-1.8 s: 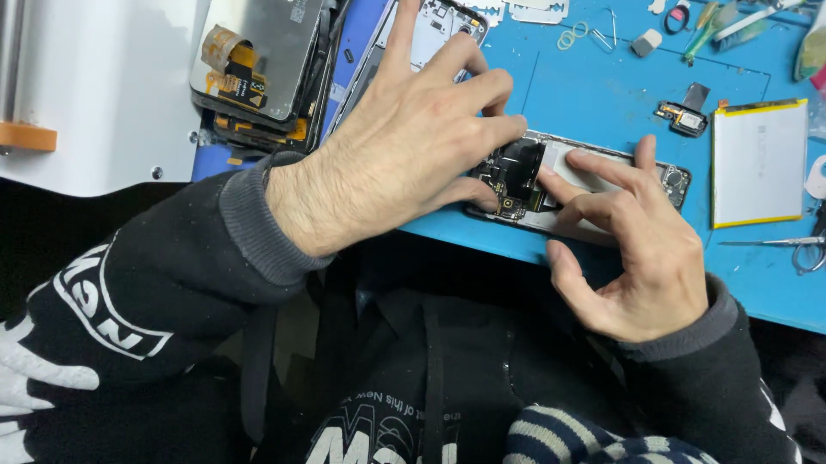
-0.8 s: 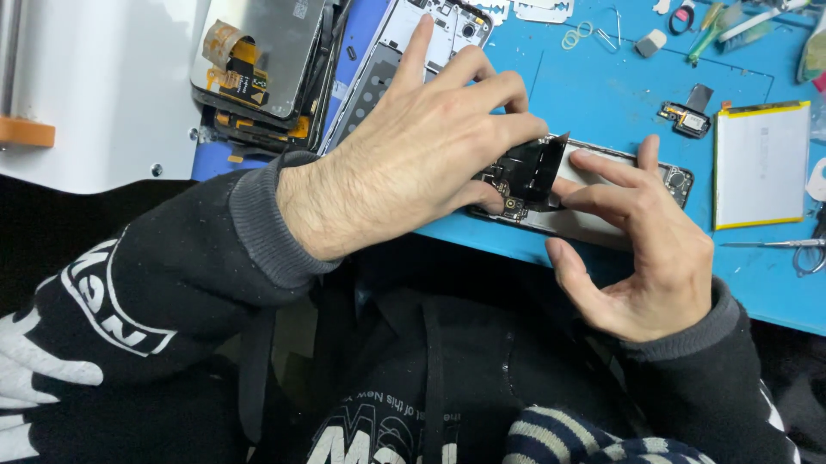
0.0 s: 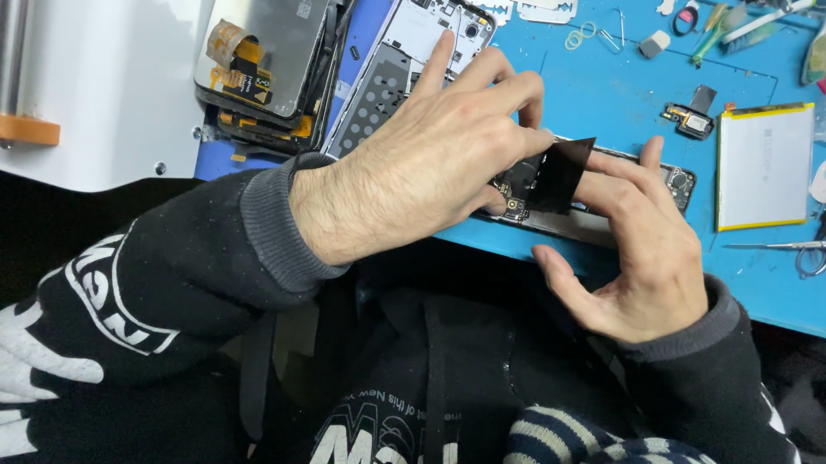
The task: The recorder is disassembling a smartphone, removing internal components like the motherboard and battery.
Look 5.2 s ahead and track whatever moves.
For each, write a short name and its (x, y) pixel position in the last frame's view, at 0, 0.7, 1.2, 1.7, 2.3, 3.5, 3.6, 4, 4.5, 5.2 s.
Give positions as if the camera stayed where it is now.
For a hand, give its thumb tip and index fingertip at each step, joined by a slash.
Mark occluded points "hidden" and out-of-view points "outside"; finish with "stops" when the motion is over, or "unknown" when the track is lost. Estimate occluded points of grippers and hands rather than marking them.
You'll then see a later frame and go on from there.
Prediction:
black flex ribbon cable: hidden (591, 200) (591, 200) (591, 200) (591, 200) (591, 200) (591, 200) (604, 206) (633, 201) (602, 197)
left hand: (495, 207)/(541, 146) (522, 230)/(536, 139) (502, 277)/(501, 158) (491, 272)/(504, 150) (517, 266)/(542, 165) (514, 258)/(521, 172) (514, 254)/(521, 172) (511, 250)/(521, 172) (508, 259)/(518, 189) (518, 271)/(522, 202)
right hand: (546, 248)/(569, 185) (543, 249)/(546, 189) (542, 245)/(540, 188) (542, 244)/(541, 188) (546, 238)/(552, 189) (576, 221)/(587, 178) (557, 229)/(568, 179) (539, 238)/(570, 196) (626, 221)/(679, 183) (602, 225)/(603, 195)

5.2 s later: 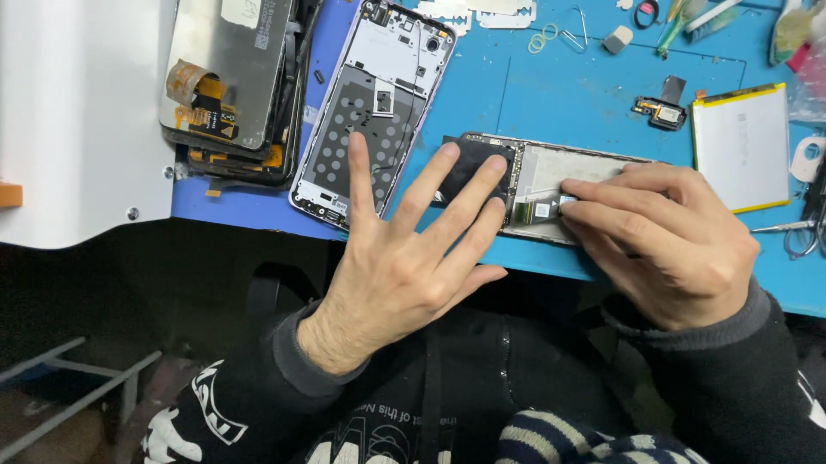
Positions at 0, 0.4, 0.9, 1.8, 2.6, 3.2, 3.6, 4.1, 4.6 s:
left hand: (496, 277)/(492, 209) (504, 280)/(506, 217) (505, 294)/(507, 220) (507, 292)/(505, 216) (505, 290)/(503, 215) (488, 243)/(499, 204) (488, 236)/(501, 200) (484, 240)/(498, 203) (487, 243)/(499, 217)

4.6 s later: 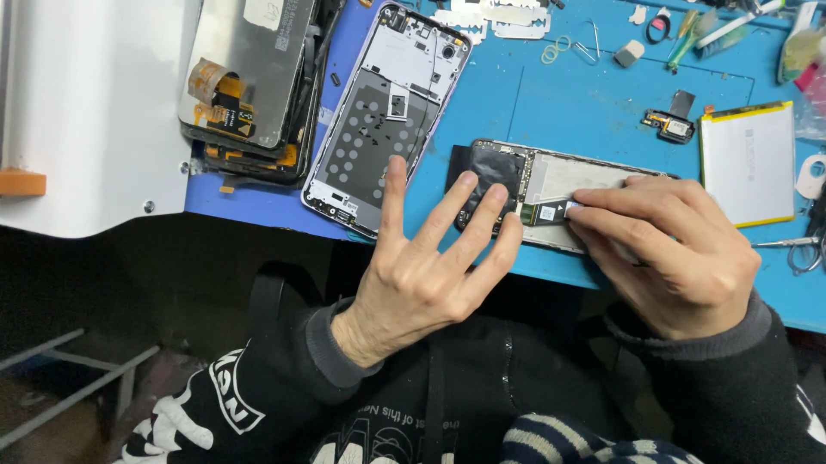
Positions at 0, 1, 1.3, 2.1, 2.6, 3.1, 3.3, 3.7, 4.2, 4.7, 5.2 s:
yellow-edged phone battery: (747, 164) (747, 164) (747, 164) (747, 164) (757, 173) outside outside (664, 263) (672, 234) (614, 212) (595, 210)
left hand: (496, 246)/(510, 220) (490, 245)/(517, 215) (493, 239)/(511, 207) (511, 278)/(527, 208) (525, 249)/(519, 203) (568, 265)/(576, 209) (583, 268)/(601, 165) (609, 270)/(597, 123) (573, 265)/(544, 122) (503, 242)/(497, 196) (520, 259)/(522, 178)
right hand: (583, 226)/(579, 201) (583, 226)/(581, 201) (578, 229)/(578, 202) (744, 209)/outside (722, 208)/(825, 160) outside outside (706, 262)/(714, 216) (649, 281)/(706, 197) (621, 270)/(607, 194) (602, 267)/(581, 190)

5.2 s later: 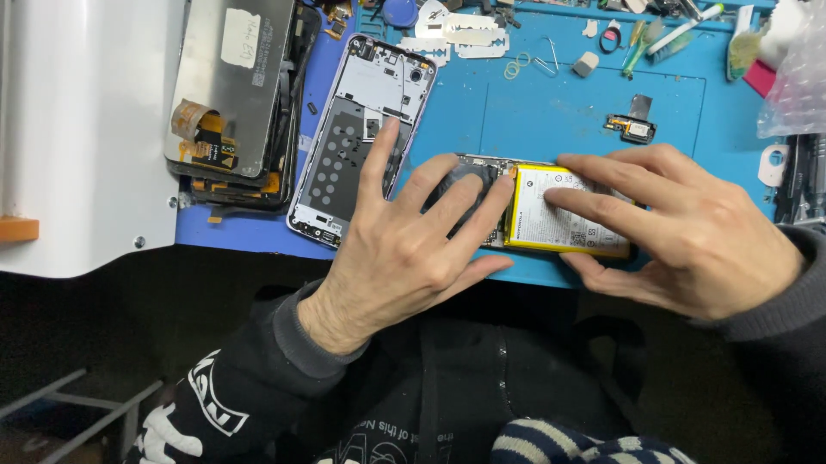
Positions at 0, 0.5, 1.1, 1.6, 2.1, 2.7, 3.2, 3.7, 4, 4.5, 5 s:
small black loudspeaker module: (631, 128) (631, 128) (631, 128) (631, 128) (631, 128) (631, 128) (631, 128) (631, 128) (624, 139) (643, 156) (703, 218)
left hand: (502, 263)/(495, 184) (504, 256)/(481, 193) (510, 262)/(496, 179) (510, 262)/(495, 181) (508, 264)/(494, 181) (504, 268)/(496, 181) (509, 265)/(496, 179) (519, 268)/(504, 181) (567, 263)/(572, 191) (586, 264)/(595, 175) (580, 272)/(594, 178)
right hand: (583, 266)/(555, 192) (587, 266)/(556, 193) (586, 265)/(552, 193) (586, 268)/(551, 194) (585, 268)/(552, 198) (576, 266)/(552, 199) (554, 264)/(557, 191) (664, 157)/(666, 119) (637, 158)/(643, 123) (657, 172)/(652, 140) (713, 225)/(724, 197)

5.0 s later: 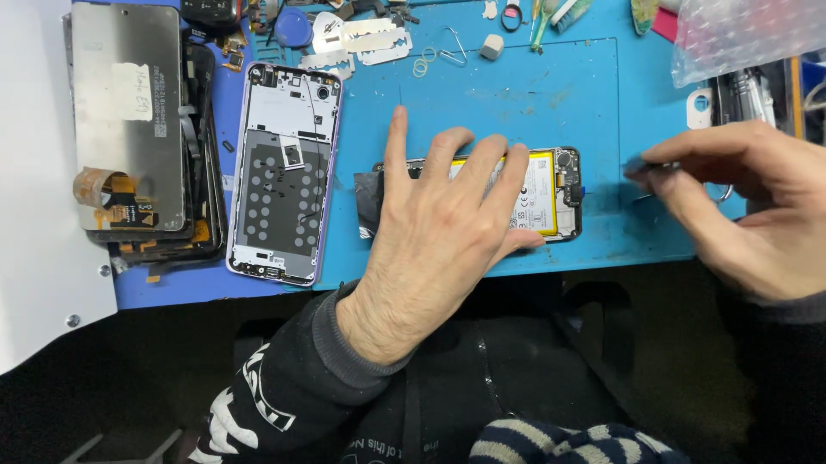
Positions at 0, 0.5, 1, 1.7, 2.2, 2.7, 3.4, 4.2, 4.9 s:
small black loudspeaker module: (650, 168) (637, 178) (596, 208) (585, 207) (603, 198) (592, 205) (571, 207) (574, 209) (585, 201)
left hand: (530, 251)/(516, 153) (534, 249)/(516, 149) (534, 244)/(518, 146) (536, 246)/(520, 146) (536, 246)/(519, 146) (536, 245)/(519, 146) (533, 245)/(516, 145) (538, 245)/(520, 141) (568, 215)/(579, 173)
right hand: (661, 174)/(665, 141) (641, 180)/(668, 138) (612, 216)/(612, 174) (604, 214)/(598, 184) (624, 193)/(616, 165) (611, 204)/(607, 176) (585, 214)/(581, 174) (592, 229)/(582, 203) (597, 242)/(591, 204)

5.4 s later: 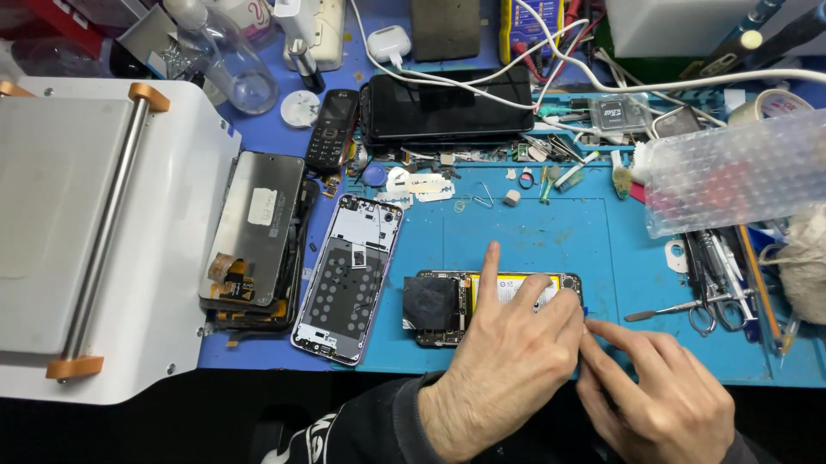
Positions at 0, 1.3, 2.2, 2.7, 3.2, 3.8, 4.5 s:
left hand: (565, 344)/(565, 315) (571, 366)/(569, 312) (574, 353)/(576, 300) (573, 358)/(576, 307) (572, 357)/(572, 304) (573, 348)/(568, 308) (556, 358)/(561, 327)
right hand: (589, 365)/(582, 331) (599, 359)/(586, 322) (599, 355)/(589, 323) (601, 354)/(594, 325) (599, 359)/(583, 320) (601, 372)/(582, 332) (612, 376)/(592, 349)

